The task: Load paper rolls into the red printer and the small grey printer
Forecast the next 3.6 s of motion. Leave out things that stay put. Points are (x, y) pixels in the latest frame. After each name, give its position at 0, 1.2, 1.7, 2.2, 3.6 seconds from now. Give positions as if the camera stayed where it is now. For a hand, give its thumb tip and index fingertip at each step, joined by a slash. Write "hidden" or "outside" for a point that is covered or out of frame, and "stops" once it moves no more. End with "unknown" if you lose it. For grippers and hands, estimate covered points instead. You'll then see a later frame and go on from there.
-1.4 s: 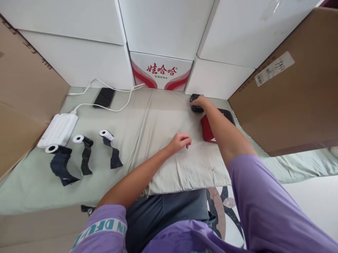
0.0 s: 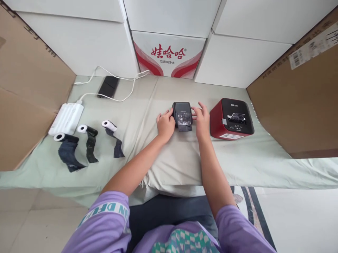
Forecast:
right hand: (193, 107)/(195, 103) (202, 105)/(194, 102) (199, 106)/(193, 102) (199, 106)/(193, 102) (184, 109)/(183, 108)

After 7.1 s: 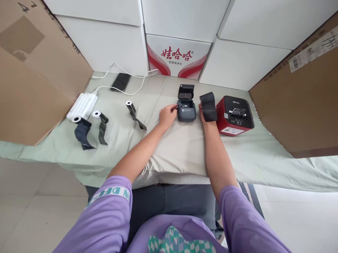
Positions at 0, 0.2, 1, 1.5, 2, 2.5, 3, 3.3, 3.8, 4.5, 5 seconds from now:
small grey printer: (186, 108) (186, 109) (186, 108) (186, 108) (185, 110) (186, 110) (186, 110) (186, 110) (188, 107) (214, 87) (214, 86)
white paper roll with black tail: (208, 100) (201, 95) (186, 105) (186, 105) hidden hidden hidden hidden hidden hidden hidden
left hand: (174, 110)/(179, 105) (174, 110)/(178, 105) (174, 110)/(179, 105) (174, 110)/(179, 105) (176, 107)/(179, 105) (177, 106)/(179, 106) (180, 105)/(178, 107) (177, 106)/(178, 108) (175, 109)/(179, 106) stops
right hand: (212, 96)/(206, 102) (203, 94)/(202, 92) (192, 97)/(193, 90) (202, 92)/(198, 85) (192, 102)/(193, 91) (190, 104)/(195, 88) (190, 104)/(196, 89) (194, 104)/(194, 96) (177, 113)/(188, 101) (206, 89)/(222, 83) (206, 92)/(224, 85)

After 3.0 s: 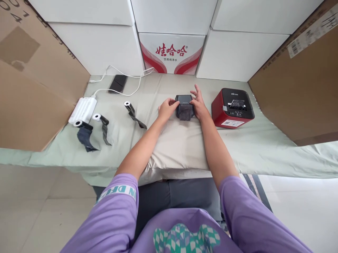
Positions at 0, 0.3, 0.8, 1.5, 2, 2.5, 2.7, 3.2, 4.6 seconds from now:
small grey printer: (185, 107) (185, 107) (186, 103) (212, 81) stops
red printer: (233, 108) (233, 108) (233, 108) (233, 108) (233, 108) (232, 109) (232, 107) (186, 103) (182, 109)
left hand: (178, 102)/(176, 104) (175, 103)/(176, 105) (173, 106)/(177, 103) (175, 107)/(179, 107) (174, 107)/(178, 106) (174, 107)/(178, 106) (174, 106)/(178, 106) (172, 94)/(174, 87) (173, 108)/(170, 89)
right hand: (187, 100)/(193, 84) (191, 100)/(192, 92) (176, 110)/(186, 98) (203, 84)/(219, 77) (203, 87)/(221, 78) (219, 121)/(261, 110) (217, 115)/(251, 107) (175, 116)/(201, 99) (195, 86)/(188, 94)

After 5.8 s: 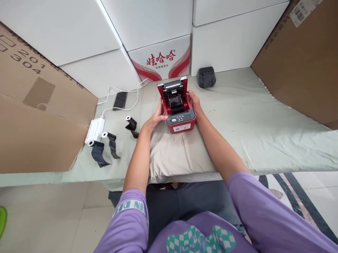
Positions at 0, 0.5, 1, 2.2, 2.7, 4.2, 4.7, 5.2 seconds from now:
black paper roll with white core: (131, 122) (131, 122) (131, 122) (131, 122) (131, 122) (169, 101) (177, 112) (180, 112)
black paper roll with crinkled tail: (176, 103) (176, 103) (179, 103) (179, 109) (124, 93) (123, 130) stops
left hand: (168, 118)/(163, 94) (162, 106)/(163, 100) (170, 105)/(171, 106) (177, 111)/(177, 111) (139, 96)/(134, 89) (171, 107)/(173, 98) (181, 110)/(184, 108) (166, 94)/(167, 96)

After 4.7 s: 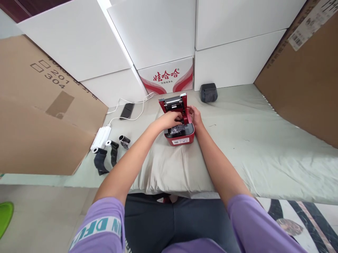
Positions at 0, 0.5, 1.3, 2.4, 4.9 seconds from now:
red printer: (178, 126) (178, 126) (178, 126) (179, 126) (233, 120)
left hand: (181, 123)/(184, 121) (165, 110)/(167, 111) (165, 121)/(163, 120) (167, 123)/(164, 115) (218, 133)/(223, 125)
right hand: (190, 103)/(187, 107) (189, 104)/(186, 104) (187, 108)/(187, 109) (186, 112)/(185, 106) (203, 92)/(210, 85)

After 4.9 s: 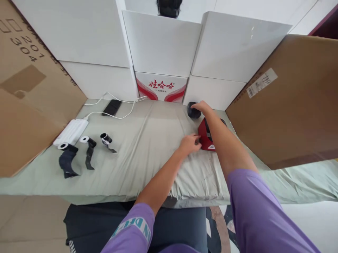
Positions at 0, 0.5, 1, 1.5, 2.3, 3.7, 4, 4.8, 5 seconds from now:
small grey printer: (193, 110) (187, 105) (171, 126) (169, 131) stops
left hand: (199, 144)/(202, 138) (182, 126)/(184, 126) (161, 134)/(166, 124) (157, 133)/(162, 126) (159, 130)/(162, 128) (150, 128)/(155, 127) (151, 129)/(156, 128) (156, 132)/(162, 127) (156, 132)/(162, 127)
right hand: (191, 108)/(197, 103) (182, 112)/(196, 101) (164, 133)/(180, 121) (181, 122)/(180, 120) (181, 122)/(180, 121) (181, 123)/(178, 122) (183, 124)/(180, 123) (180, 124)/(178, 119) (172, 125)/(173, 116)

